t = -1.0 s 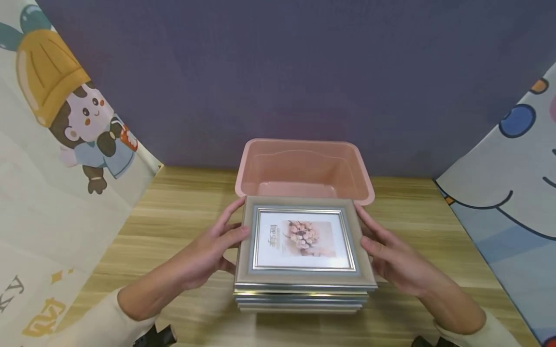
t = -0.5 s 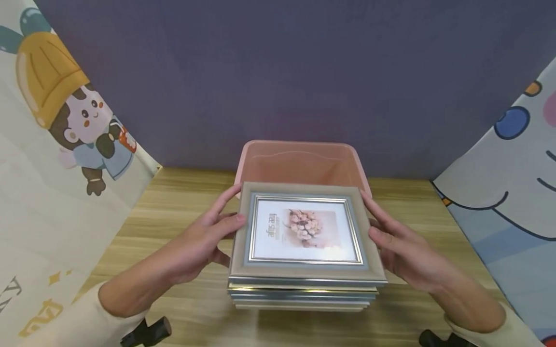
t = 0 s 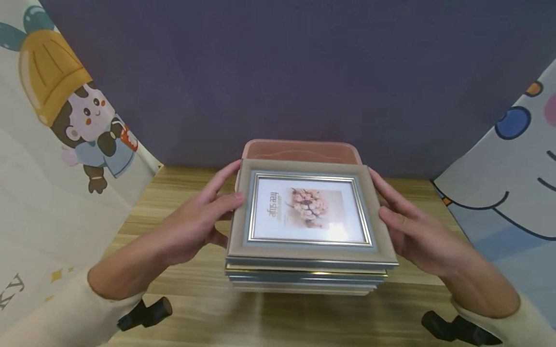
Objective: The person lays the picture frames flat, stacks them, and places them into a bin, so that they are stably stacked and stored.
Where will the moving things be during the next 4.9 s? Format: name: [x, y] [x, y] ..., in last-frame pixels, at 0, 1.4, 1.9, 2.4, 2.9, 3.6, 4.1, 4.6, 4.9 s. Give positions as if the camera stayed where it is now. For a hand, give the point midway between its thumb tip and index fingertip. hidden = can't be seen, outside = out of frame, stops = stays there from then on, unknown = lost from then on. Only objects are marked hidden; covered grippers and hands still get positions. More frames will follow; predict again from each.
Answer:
stack of picture frames: [309, 224] [311, 158] [312, 148] [311, 147] [305, 158] [303, 168] [303, 171] [302, 174] [300, 184]
left hand: [245, 176] [261, 114] [268, 106] [272, 109] [269, 126] [269, 141] [272, 146] stops
right hand: [380, 189] [370, 125] [365, 117] [360, 118] [348, 134] [343, 147] [336, 150] [333, 152] [336, 157]

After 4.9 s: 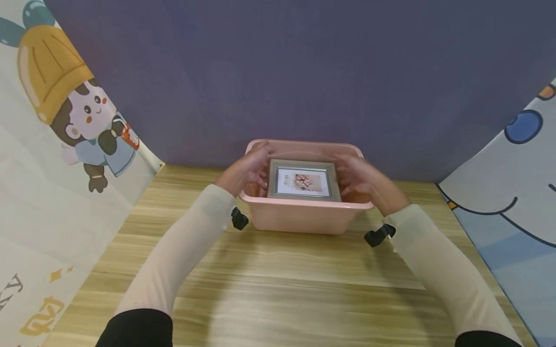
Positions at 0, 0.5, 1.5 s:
left hand: [273, 146] [277, 140] [298, 176]
right hand: [339, 158] [348, 147] [348, 169]

